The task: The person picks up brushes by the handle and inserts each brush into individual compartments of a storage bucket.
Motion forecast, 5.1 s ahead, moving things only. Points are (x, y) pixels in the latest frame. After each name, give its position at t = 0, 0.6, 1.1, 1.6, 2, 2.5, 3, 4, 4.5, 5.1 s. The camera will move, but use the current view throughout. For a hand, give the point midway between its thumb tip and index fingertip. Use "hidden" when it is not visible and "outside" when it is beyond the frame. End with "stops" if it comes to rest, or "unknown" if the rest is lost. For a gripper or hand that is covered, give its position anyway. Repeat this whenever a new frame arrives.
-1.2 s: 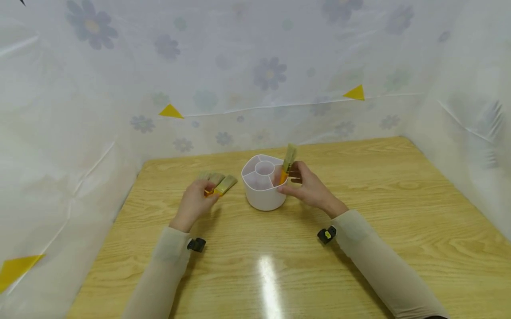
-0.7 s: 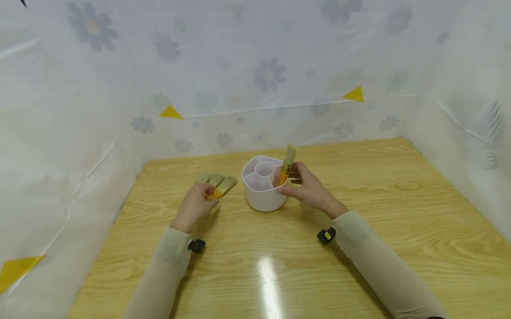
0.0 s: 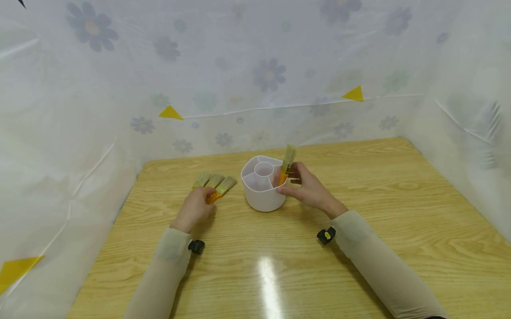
paintbrush with orange handle: (220, 192) (219, 193) (222, 193) (221, 194) (222, 195) (221, 196) (223, 198) (223, 180) (223, 177) (224, 174)
left hand: (218, 198) (216, 200) (216, 201) (218, 200) (218, 201) (219, 203) (218, 202) (221, 185) (222, 181) (223, 179)

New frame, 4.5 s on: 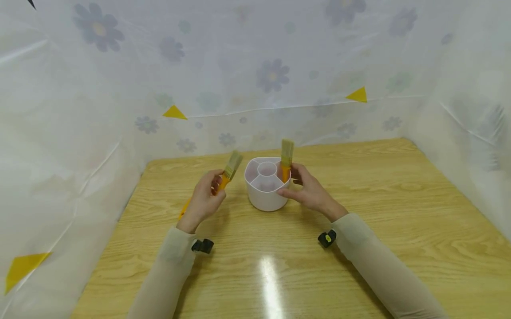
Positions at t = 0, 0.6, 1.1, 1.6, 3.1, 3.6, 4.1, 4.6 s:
paintbrush with orange handle: (227, 176) (227, 174) (231, 176) (233, 176) (241, 176) (248, 174) (253, 172) (260, 171)
left hand: (225, 181) (227, 179) (230, 179) (233, 179) (240, 179) (248, 176) (254, 175) (261, 174)

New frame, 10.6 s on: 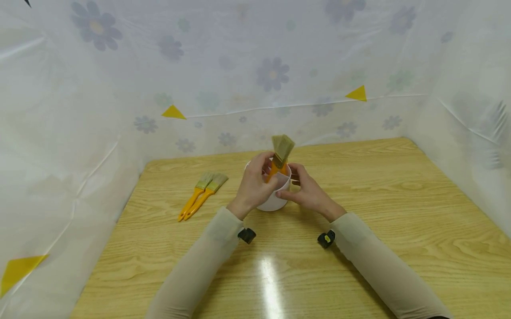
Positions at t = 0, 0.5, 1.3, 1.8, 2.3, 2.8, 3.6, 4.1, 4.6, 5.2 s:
paintbrush with orange handle: (276, 166) (278, 167) (278, 171) (281, 170) (282, 171) (282, 174) stops
left hand: (278, 165) (279, 166) (282, 169) (283, 167) (283, 169) stops

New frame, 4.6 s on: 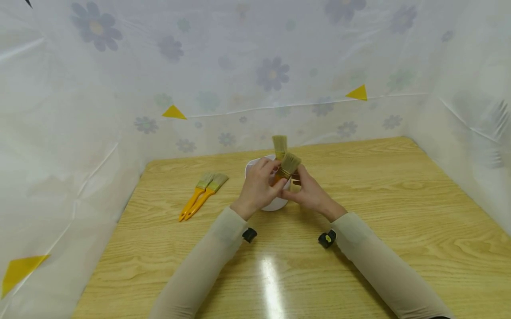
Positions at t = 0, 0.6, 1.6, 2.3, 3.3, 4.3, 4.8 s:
left hand: (287, 172) (285, 171) (268, 174) (254, 179) (242, 181) (233, 182) (228, 183)

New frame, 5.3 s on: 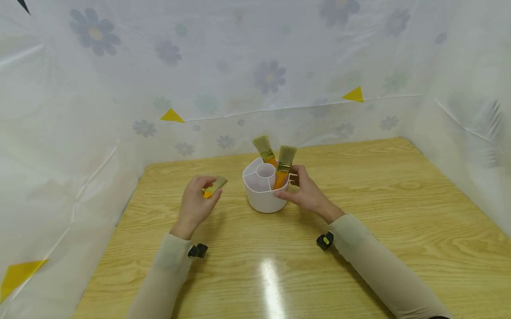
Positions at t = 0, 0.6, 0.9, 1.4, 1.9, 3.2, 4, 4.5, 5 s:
paintbrush with orange handle: (208, 193) (208, 193) (208, 193) (208, 193) (208, 193) (211, 193) (213, 194) (218, 197) (218, 197)
left hand: (222, 186) (216, 190) (214, 194) (211, 197) (210, 198) (206, 203) (209, 203) stops

